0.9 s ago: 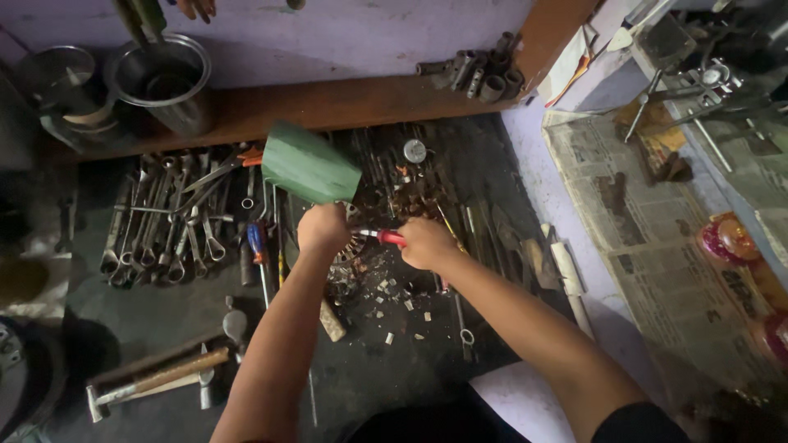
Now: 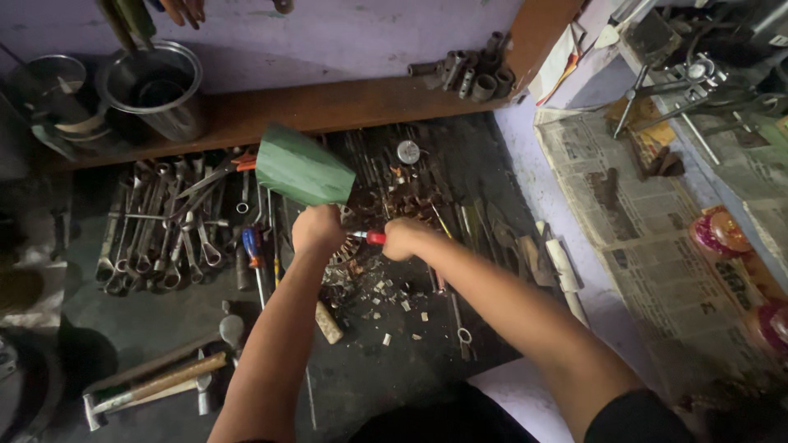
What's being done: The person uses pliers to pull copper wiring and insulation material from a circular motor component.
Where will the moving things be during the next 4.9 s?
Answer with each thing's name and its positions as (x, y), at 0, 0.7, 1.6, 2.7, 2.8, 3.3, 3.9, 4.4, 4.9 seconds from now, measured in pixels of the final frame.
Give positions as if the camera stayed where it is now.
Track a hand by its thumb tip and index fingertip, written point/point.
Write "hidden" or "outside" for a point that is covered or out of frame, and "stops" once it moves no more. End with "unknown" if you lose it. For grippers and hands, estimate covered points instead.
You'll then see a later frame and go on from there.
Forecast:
red-handled pliers: (372, 237) (374, 234) (381, 238) (381, 228) (381, 230) (383, 231) (384, 233) (388, 236) (387, 230)
right hand: (397, 250)/(397, 245) (403, 245)/(401, 243) (398, 248)/(389, 247) (393, 254)/(407, 233) (393, 253)/(407, 232) (394, 258)/(410, 236) (397, 256)/(411, 238) (410, 244)/(409, 231) (408, 239)/(404, 218)

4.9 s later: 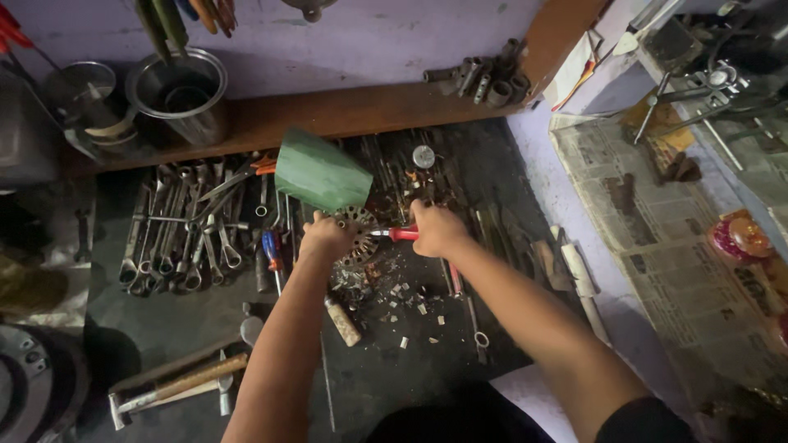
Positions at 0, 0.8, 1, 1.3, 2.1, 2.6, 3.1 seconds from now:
right hand: (421, 243)/(417, 221) (414, 248)/(406, 248) (410, 243)/(408, 234) (411, 245)/(418, 235) (409, 261)/(424, 241) (426, 251)/(424, 237) (424, 250)/(424, 243)

